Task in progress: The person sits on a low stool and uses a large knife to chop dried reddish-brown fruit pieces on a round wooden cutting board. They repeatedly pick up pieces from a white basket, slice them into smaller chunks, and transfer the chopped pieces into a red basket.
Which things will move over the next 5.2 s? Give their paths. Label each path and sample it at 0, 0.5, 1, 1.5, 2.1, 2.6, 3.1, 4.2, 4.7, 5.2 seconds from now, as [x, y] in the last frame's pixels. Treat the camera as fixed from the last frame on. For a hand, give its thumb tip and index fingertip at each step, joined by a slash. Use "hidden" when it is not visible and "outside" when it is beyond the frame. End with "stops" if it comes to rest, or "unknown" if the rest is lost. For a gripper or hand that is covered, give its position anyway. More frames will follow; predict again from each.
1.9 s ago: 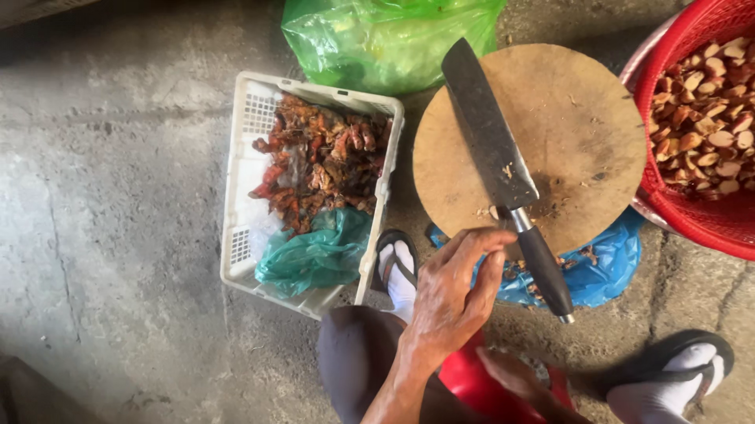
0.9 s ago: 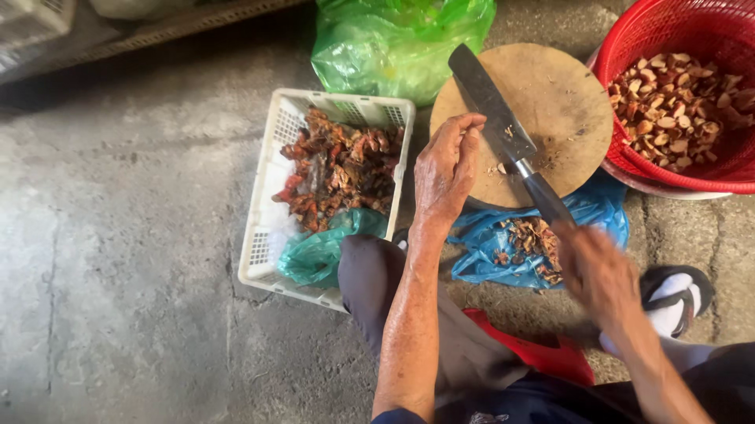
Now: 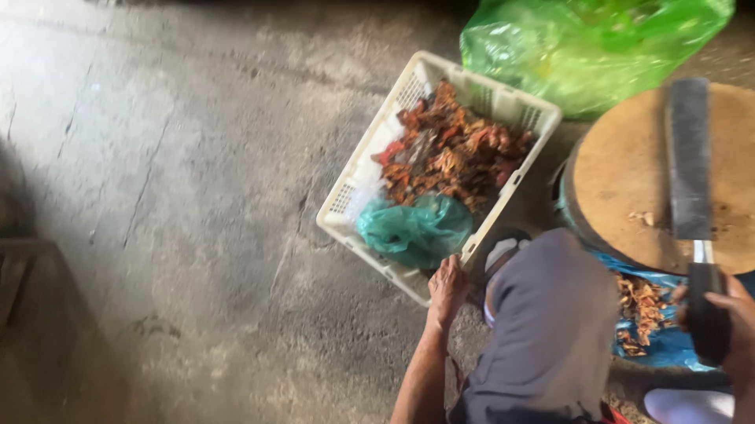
large knife with black handle: [695, 212] [694, 210] [708, 221] [707, 180] [647, 201] [720, 204] [740, 167] [687, 194] outside outside
knobbly reddish-brown root clump: hidden hidden [444, 170] [575, 64] [651, 121] [698, 194] [685, 196] [704, 225] [668, 176] [677, 167]
white rectangular plastic basket: [438, 177] [472, 182] stops
left hand: [465, 272]/[458, 259] [467, 272]/[457, 268] [432, 186]/[421, 173] [541, 105]/[545, 86] [690, 123]/[701, 102] [663, 193]/[691, 169] [666, 193]/[666, 169] [689, 240]/[699, 198] [673, 189]/[656, 177] [731, 209]/[750, 178]
right hand: [702, 291]/[695, 274] [687, 276]/[669, 298] [688, 302]/[693, 300] [704, 272]/[735, 253] [676, 319]/[709, 293] [722, 297]/outside [750, 272]/outside [719, 277]/outside outside outside

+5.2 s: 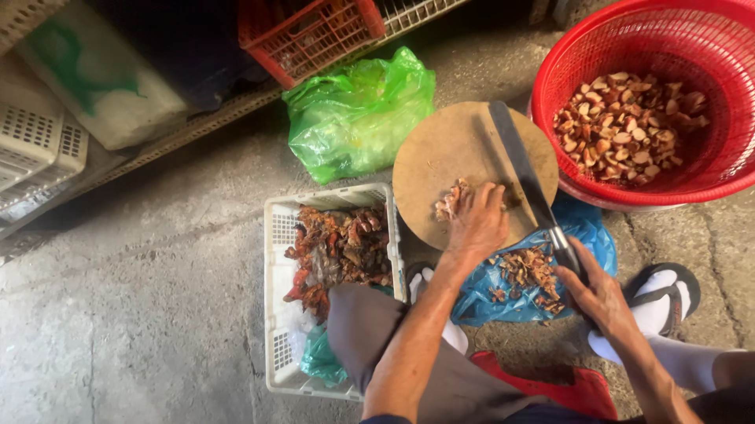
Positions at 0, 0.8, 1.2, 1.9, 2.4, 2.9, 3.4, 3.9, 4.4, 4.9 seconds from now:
large knife with black handle: [541, 212] [528, 217] [505, 212] [497, 205] [520, 187] [491, 199] [483, 201] [486, 200] [530, 198] [561, 202]
knobbly reddish-brown root clump: [454, 203] [454, 201] [476, 206] [478, 219] [469, 209] [469, 212] [459, 209] [457, 213] [444, 192] [429, 178]
left hand: [503, 214]/[497, 188] [444, 207]/[437, 194] [470, 215]/[464, 205] [477, 216]/[472, 212] [464, 212]/[459, 207] [459, 212]/[461, 214] [444, 210]/[458, 213] [439, 211]/[455, 213] [433, 190]/[439, 191] [501, 202]/[488, 175]
right hand: [559, 273]/[568, 240] [556, 283]/[569, 248] [535, 279]/[545, 240] [530, 268]/[532, 230] [542, 261]/[553, 220] [519, 262]/[527, 225] [515, 260]/[520, 220] [519, 259]/[522, 222] [553, 266]/[565, 231] [582, 274]/[592, 237]

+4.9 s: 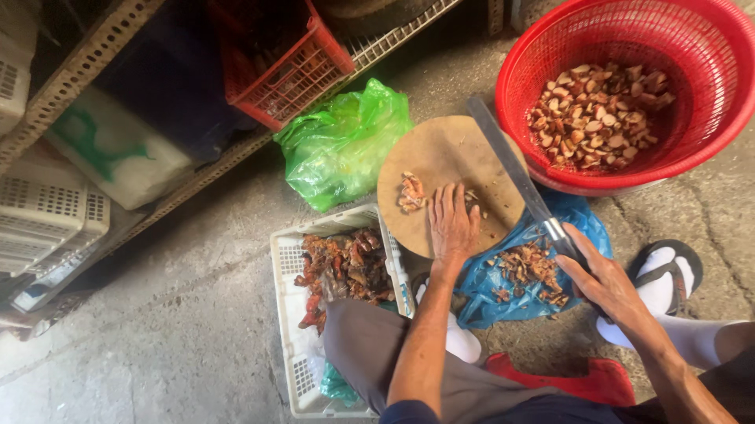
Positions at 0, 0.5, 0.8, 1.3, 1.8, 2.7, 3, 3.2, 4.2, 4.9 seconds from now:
large knife with black handle: [532, 198] [526, 207] [507, 223] [482, 185] [466, 193] [460, 199] [459, 183] [465, 198] [476, 174] [461, 179]
knobbly reddish-brown root clump: [410, 193] [410, 193] [408, 196] [461, 211] [459, 214] [464, 207] [458, 214] [458, 209] [462, 203] [462, 203]
left hand: [477, 206]/[461, 182] [489, 237]/[493, 230] [413, 206]/[396, 201] [465, 233]/[445, 211] [453, 228]/[443, 212] [455, 228]/[447, 215] [455, 227]/[447, 215] [455, 227]/[447, 212] [458, 222]/[443, 209] [459, 221]/[446, 212]
right hand: [562, 263]/[568, 227] [560, 272]/[565, 235] [543, 281]/[541, 246] [520, 249]/[527, 211] [505, 243]/[502, 209] [502, 245]/[494, 210] [507, 243]/[506, 206] [510, 248]/[505, 212] [510, 235]/[516, 196] [502, 241]/[503, 204]

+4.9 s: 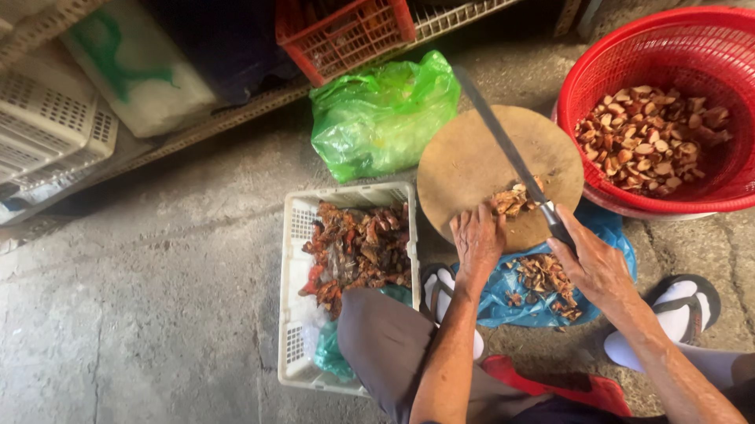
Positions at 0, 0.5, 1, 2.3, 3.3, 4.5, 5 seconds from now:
large knife with black handle: [524, 173] [529, 165] [518, 176] [506, 188] [628, 204] [542, 202] [557, 211]
left hand: [505, 216]/[493, 205] [500, 213]/[497, 206] [500, 213]/[496, 204] [497, 214]/[493, 204] [441, 209]/[418, 202] [451, 234]/[434, 229] [454, 230]/[428, 225]
right hand: [553, 245]/[564, 208] [555, 248]/[564, 214] [551, 255]/[554, 224] [542, 260]/[544, 224] [642, 277]/[658, 240] [573, 269]/[577, 238] [578, 266]/[585, 244]

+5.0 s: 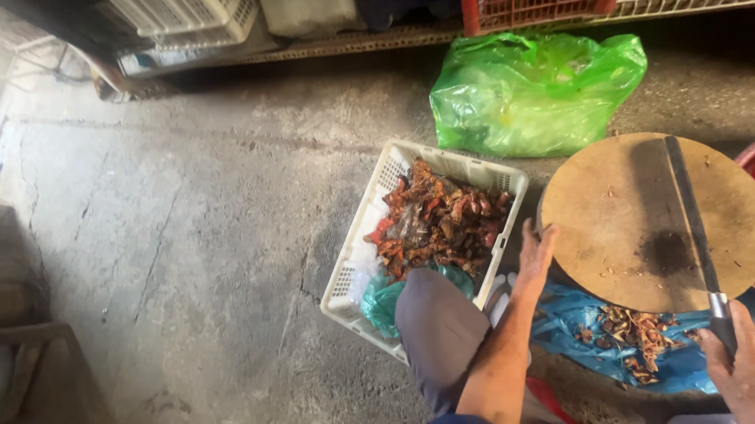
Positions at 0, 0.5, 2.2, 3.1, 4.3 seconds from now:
large knife with black handle: [703, 253] [691, 241] [728, 241] [746, 269] [742, 227]
elongated orange-brown root piece: hidden hidden [459, 203] [690, 248] [686, 259]
left hand: [558, 230]/[528, 214] [510, 198]/[506, 185] [470, 203]/[467, 192] [650, 242]/[646, 208] [655, 273]/[643, 267]
right hand: [701, 323]/[725, 303] [687, 313]/[710, 295] [704, 315]/[732, 293] [737, 358]/outside [721, 339]/outside

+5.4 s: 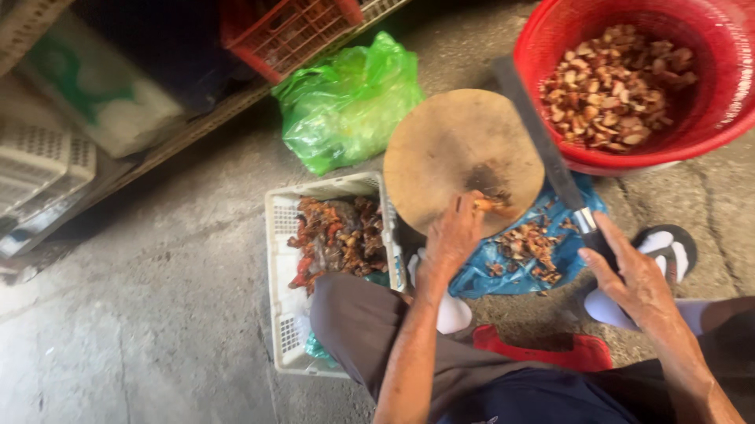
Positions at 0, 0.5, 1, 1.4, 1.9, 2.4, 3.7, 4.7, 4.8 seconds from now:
large knife with black handle: [559, 177] [472, 190] [473, 170] [488, 177] [470, 195] [473, 199] [472, 197] [489, 188] [488, 191]
elongated orange-brown root piece: [487, 205] [462, 203] [466, 201] [458, 210] [460, 210] [463, 210] [461, 212] [449, 222] [454, 220]
left hand: [480, 212]/[475, 196] [460, 213]/[458, 194] [464, 216]/[463, 199] [453, 223]/[448, 206] [458, 221]/[457, 203] [462, 223]/[461, 207] [453, 223]/[450, 207] [433, 229]/[425, 212] [435, 226]/[430, 211]
right hand: [583, 255]/[598, 211] [513, 257]/[514, 216] [515, 253]/[516, 215] [525, 252]/[528, 212] [511, 262]/[511, 221] [516, 257]/[516, 219] [520, 269]/[519, 231] [525, 247]/[527, 210] [524, 252]/[526, 214]

